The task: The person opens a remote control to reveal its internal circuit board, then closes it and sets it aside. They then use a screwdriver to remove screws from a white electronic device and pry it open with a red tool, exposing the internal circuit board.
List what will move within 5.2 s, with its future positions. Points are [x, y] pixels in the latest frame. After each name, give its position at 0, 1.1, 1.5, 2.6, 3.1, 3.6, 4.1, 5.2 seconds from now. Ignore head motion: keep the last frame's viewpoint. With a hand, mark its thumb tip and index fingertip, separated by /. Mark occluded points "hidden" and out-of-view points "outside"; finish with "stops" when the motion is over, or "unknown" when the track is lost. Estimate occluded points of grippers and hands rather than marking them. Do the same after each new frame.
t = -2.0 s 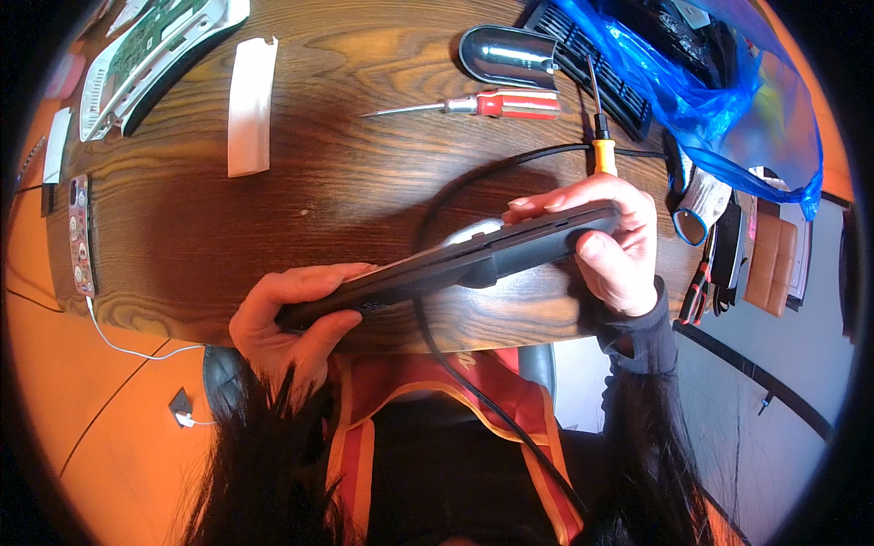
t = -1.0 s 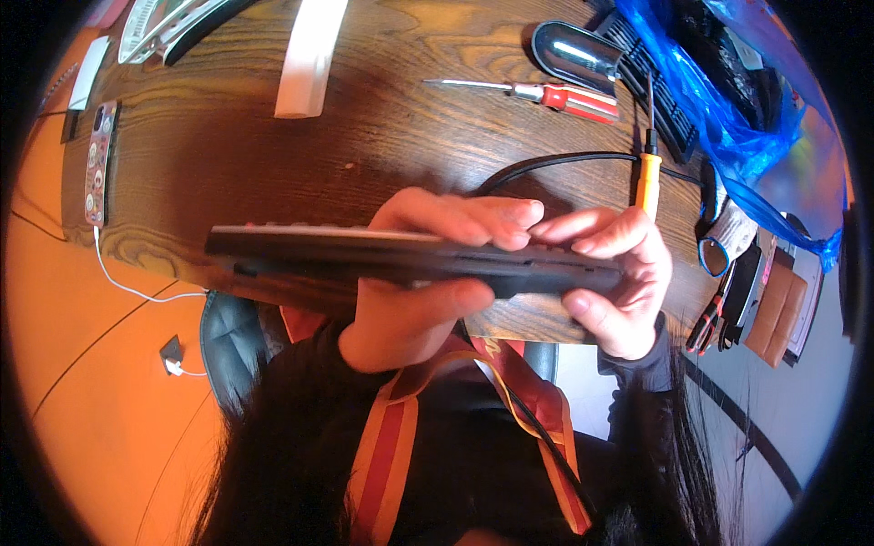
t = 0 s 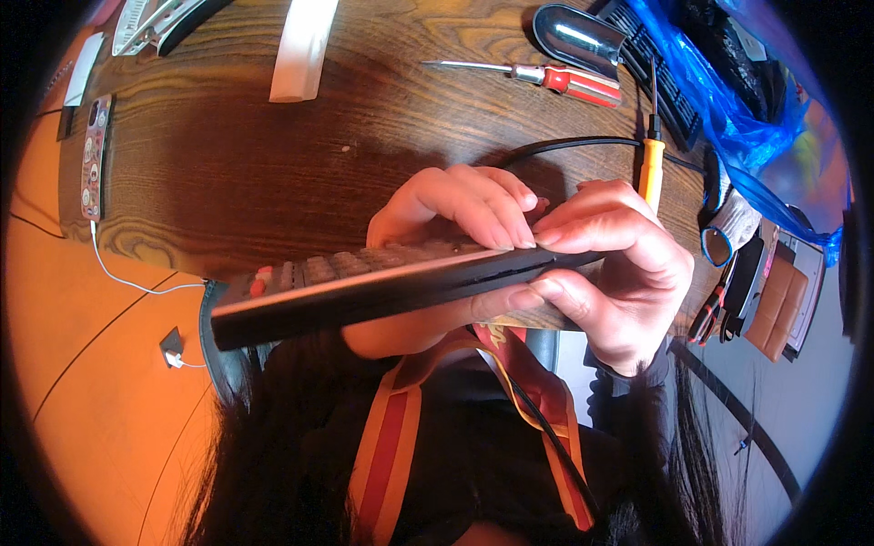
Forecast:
black remote control: [410, 287] [494, 186] [417, 164] [370, 161] [334, 195] [311, 206] [348, 178] [364, 192]
black battery cover: [579, 40] [579, 40] [579, 40] [605, 265] [466, 280] [438, 294] [408, 252] [439, 271]
left hand: [535, 307]/[498, 238] [389, 212]/[453, 97] [211, 132]/[282, 51] [320, 291]/[318, 87] [359, 366]/[318, 122] [349, 381]/[381, 151] [278, 270]/[277, 87] [363, 317]/[370, 136]
right hand: [530, 292]/[551, 244] [548, 232]/[546, 175] [497, 302]/[529, 153] [634, 377]/[725, 237] [482, 381]/[519, 276] [451, 407]/[466, 313] [417, 304]/[467, 282] [476, 308]/[506, 318]

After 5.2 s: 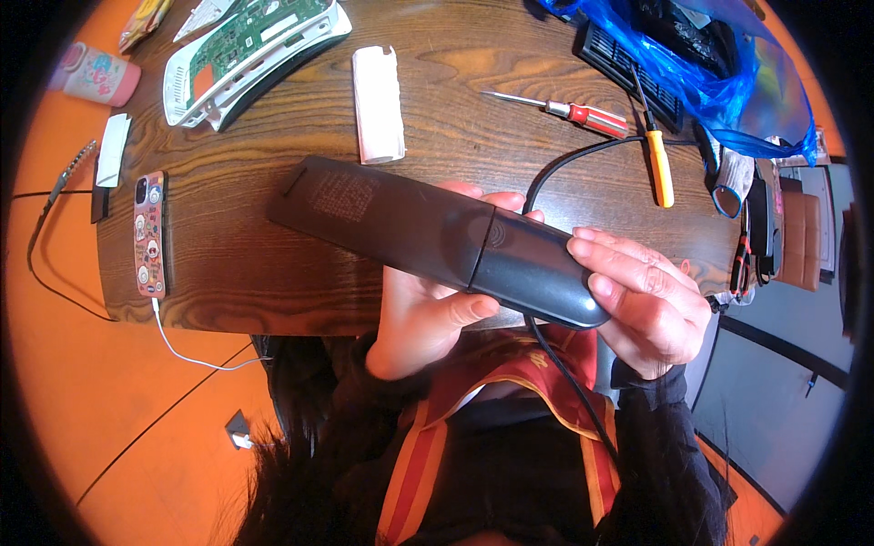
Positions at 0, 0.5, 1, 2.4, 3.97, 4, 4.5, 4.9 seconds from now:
black remote control: [440, 238] [433, 250] [397, 281] outside outside stops
black battery cover: [542, 269] [545, 253] [498, 276] hidden hidden hidden hidden hidden
left hand: [503, 311]/[467, 179] [421, 277]/[392, 165] [264, 273]/[314, 251] [379, 279]/[411, 204] [506, 266]/[513, 244] [508, 265]/[515, 244] [510, 260]/[516, 240] [506, 247]/[519, 231]
right hand: [575, 289]/[600, 286] [569, 271]/[537, 210] [532, 298]/[504, 248] outside outside [678, 1]/outside outside unknown

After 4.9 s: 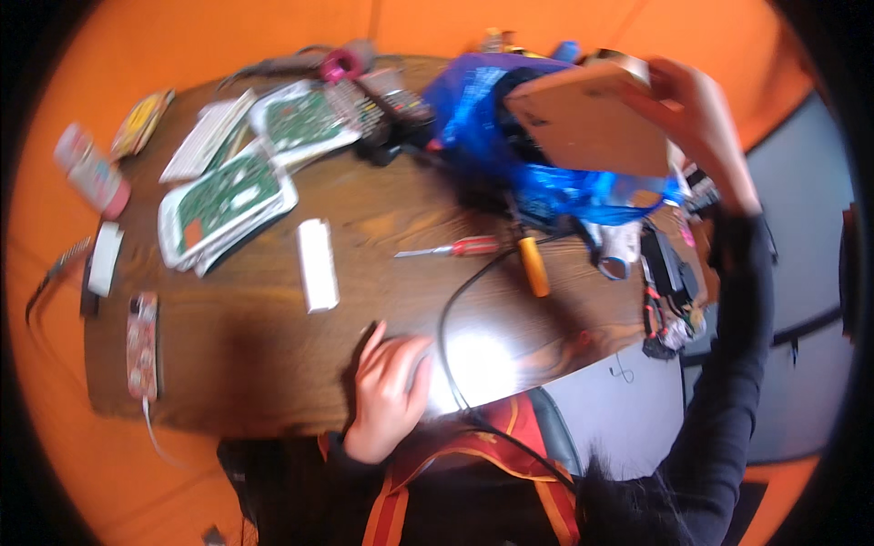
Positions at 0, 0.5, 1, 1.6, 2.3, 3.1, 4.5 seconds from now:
white vented router box: [590, 120] [425, 360] [359, 352] [385, 344] [434, 328] [436, 339] [433, 337]
red-handled screwdriver: [455, 248] [455, 248] [455, 248] [513, 202] [390, 275] [446, 249] [446, 249]
yellow-handled screwdriver: [527, 243] [527, 243] [527, 243] [527, 243] [527, 243] [540, 239] [391, 256]
left hand: [419, 357]/[425, 343] [262, 410]/[255, 361] [330, 428]/[276, 381] [450, 422]/[435, 376] [485, 394]/[484, 359] [478, 388]/[480, 362] [496, 396]/[489, 364]
right hand: [629, 96]/[638, 82] [533, 383]/[532, 366] [461, 371]/[436, 370] [546, 221]/[539, 200] [453, 237]/[472, 179] [549, 260]/[554, 239] [421, 231]/[396, 172]

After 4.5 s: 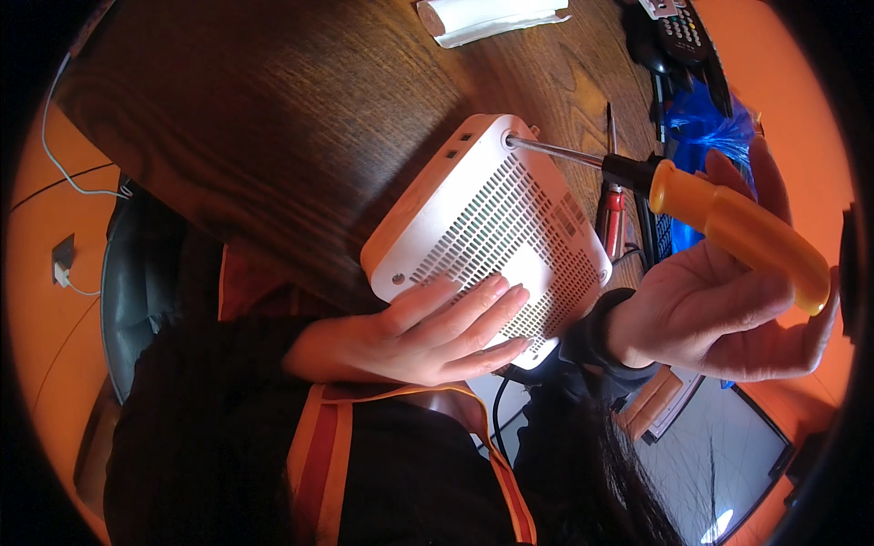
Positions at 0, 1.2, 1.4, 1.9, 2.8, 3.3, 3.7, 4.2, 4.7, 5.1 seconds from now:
white vented router box: [494, 239] [495, 245] [493, 248] [494, 247] [495, 248] [505, 235] [508, 225] [491, 227] stops
yellow-handled screwdriver: [676, 191] [681, 189] [677, 195] [689, 191] [685, 193] [679, 160] [667, 158] [652, 165] stops
small metal screw: [509, 139] [511, 144] [509, 148] [513, 144] [515, 146] [525, 140] [527, 135] [505, 135] stops
left hand: [488, 360]/[527, 336] [487, 370]/[530, 341] [488, 373]/[531, 342] [489, 373]/[530, 341] [487, 371]/[532, 345] [498, 354]/[540, 325] [501, 342]/[540, 310] [490, 340]/[526, 316] stops

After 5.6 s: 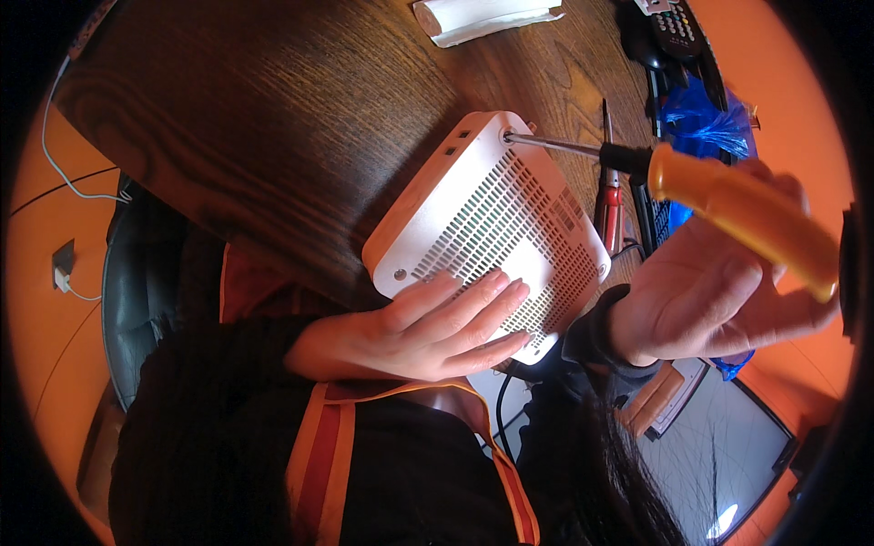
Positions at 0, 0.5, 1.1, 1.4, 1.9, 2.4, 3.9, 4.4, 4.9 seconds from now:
white vented router box: [494, 235] [494, 237] [503, 243] [503, 243] [510, 251] [524, 263] [517, 270] stops
yellow-handled screwdriver: [673, 175] [678, 171] [701, 178] [687, 179] [686, 177] [706, 187] [737, 207] [727, 189] [740, 189]
small metal screw: [508, 136] [508, 138] [514, 136] [514, 136] [514, 137] [511, 140] [478, 106] [481, 104] [441, 82]
left hand: [490, 351]/[530, 330] [491, 356]/[530, 332] [473, 404]/[488, 387] [465, 200]/[495, 104] [468, 206]/[501, 101] [494, 142]/[557, 114] [509, 131]/[544, 112] [510, 129]/[542, 118] [480, 105]/[514, 93]

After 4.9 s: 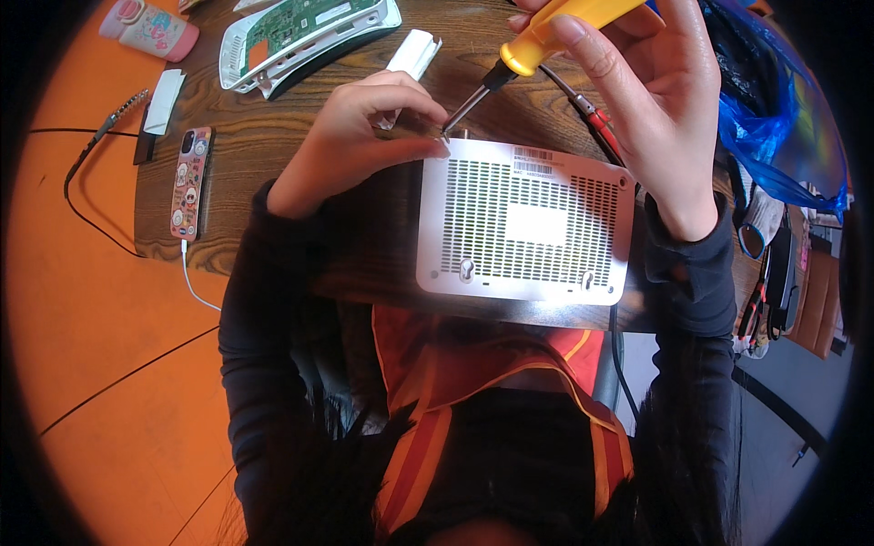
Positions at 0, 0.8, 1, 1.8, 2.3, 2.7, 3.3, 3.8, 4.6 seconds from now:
yellow-handled screwdriver: [527, 49] [733, 173] [726, 168] [700, 169] [704, 170] [697, 172] [713, 181] [720, 173] [723, 184]
left hand: [431, 145]/[442, 124] [411, 119]/[405, 155] [472, 251]/[456, 208] [495, 262]/[475, 246] [495, 261]/[476, 248] [490, 259]/[476, 243] [491, 258]/[481, 240] [492, 258]/[476, 243] [493, 259]/[475, 244]
right hand: [561, 22]/outside [782, 179]/[805, 150] [782, 180]/[802, 148] [753, 173]/[809, 131] [755, 190]/[813, 137] [755, 177]/[808, 130] [778, 193]/[830, 166] unknown

